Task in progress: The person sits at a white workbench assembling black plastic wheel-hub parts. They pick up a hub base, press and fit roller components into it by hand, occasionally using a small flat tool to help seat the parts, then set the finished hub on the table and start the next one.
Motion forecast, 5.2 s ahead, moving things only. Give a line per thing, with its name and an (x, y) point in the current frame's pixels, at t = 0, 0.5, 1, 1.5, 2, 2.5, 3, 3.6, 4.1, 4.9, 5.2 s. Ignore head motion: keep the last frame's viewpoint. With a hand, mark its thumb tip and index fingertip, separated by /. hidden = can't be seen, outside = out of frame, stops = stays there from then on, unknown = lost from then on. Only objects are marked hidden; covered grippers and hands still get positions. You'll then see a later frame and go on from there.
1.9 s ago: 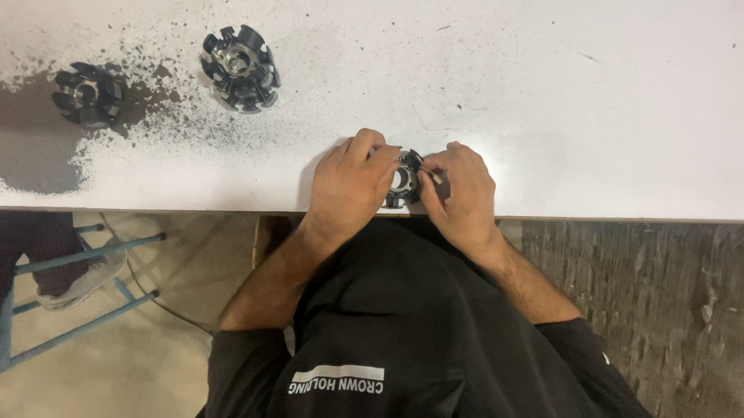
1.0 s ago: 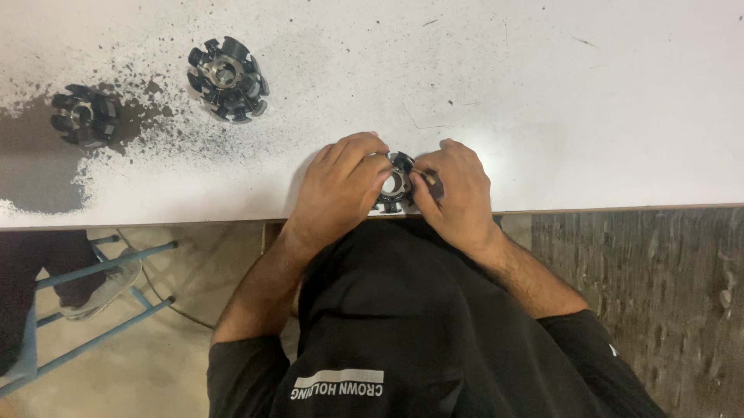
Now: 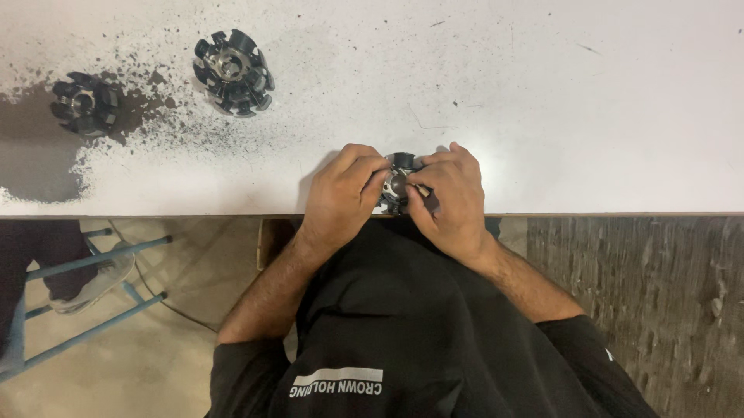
black hub with metal center: (396, 183) (397, 185) (394, 183) (422, 183) (420, 185) (435, 145) (536, 86) stops
black hub with metal center: (228, 64) (228, 64) (228, 64) (228, 64) (228, 64) (233, 61) (399, 172) stops
small blade tool with taped handle: (422, 189) (422, 194) (421, 185) (457, 165) (466, 173) (442, 179) (504, 125) (441, 177) (440, 178) (435, 187) (432, 186)
left hand: (384, 174)/(383, 163) (385, 179)/(380, 175) (389, 177)/(374, 160) (427, 209)/(407, 180) (433, 218)/(405, 158) (288, 83)/(198, 10) (422, 203)/(402, 120) (398, 177)/(390, 172) (405, 184)/(409, 165) (405, 178)/(401, 167) (401, 179)/(399, 168)
right hand: (410, 189)/(414, 178) (409, 190)/(413, 184) (413, 187)/(414, 176) (457, 172)/(470, 161) (466, 180)/(485, 171) (433, 176)/(436, 167) (499, 130)/(508, 122) (431, 177)/(435, 167) (433, 178)/(440, 165) (426, 185)/(431, 175) (425, 184)/(428, 174)

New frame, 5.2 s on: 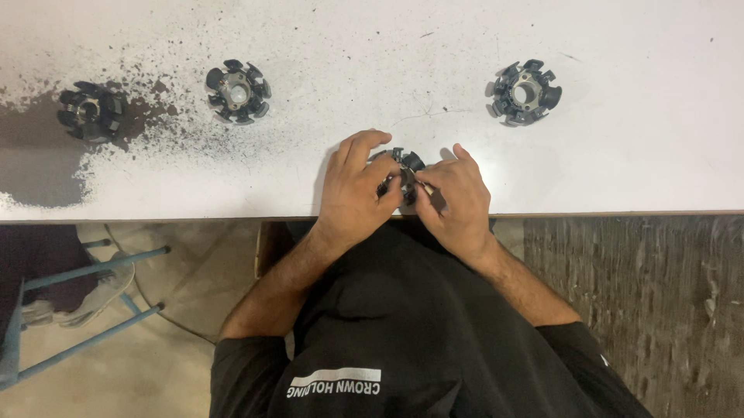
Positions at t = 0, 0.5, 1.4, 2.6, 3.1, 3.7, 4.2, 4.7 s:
black hub with metal center: (396, 178) (398, 178) (392, 178) (399, 180) (405, 188) (401, 188) (394, 188) (469, 130)
small blade tool with taped handle: (425, 187) (425, 185) (431, 186) (435, 174) (432, 190) (426, 192) (425, 196) (426, 200)
left hand: (396, 181)/(393, 170) (400, 176)/(393, 170) (389, 167)/(381, 163) (382, 171)/(385, 159) (393, 174)/(392, 164) (386, 183)/(386, 174) (391, 182)/(390, 174) (308, 126)/(284, 109)
right hand: (419, 186)/(422, 175) (417, 186)/(422, 174) (421, 182)/(428, 174) (425, 173)/(434, 164) (423, 187)/(428, 182) (418, 188)/(421, 183) (411, 188)/(415, 181) (421, 201)/(424, 201)

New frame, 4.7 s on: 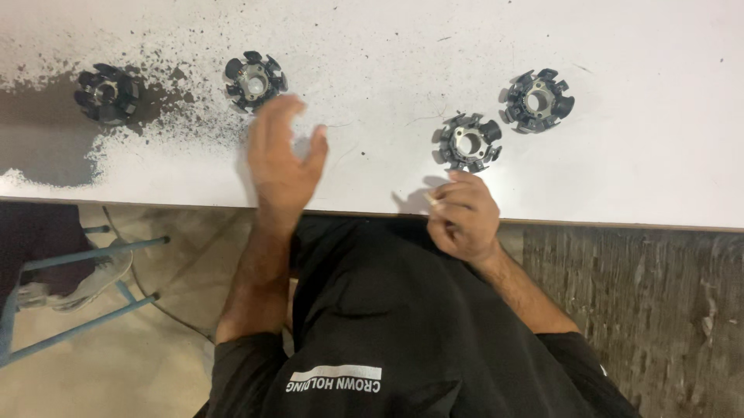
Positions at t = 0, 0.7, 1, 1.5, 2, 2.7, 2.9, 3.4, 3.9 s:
black hub with metal center: (255, 82) (392, 191) (390, 180) stops
small blade tool with taped handle: (435, 202) (447, 168) (443, 176) (430, 184) (431, 186) (424, 192) stops
left hand: (323, 122)/(301, 104) (390, 224)/(426, 157) (384, 208)/(379, 165) (405, 187)/(393, 176) (354, 202)/(348, 181) (393, 185)/(391, 173) (393, 188)/(390, 179) (394, 182)/(388, 180) (394, 180)/(389, 178)
right hand: (430, 203)/(433, 203) (446, 173)/(456, 164) (441, 181)/(449, 175) (421, 183)/(427, 174) (424, 182)/(426, 175) (418, 194)/(418, 185) stops

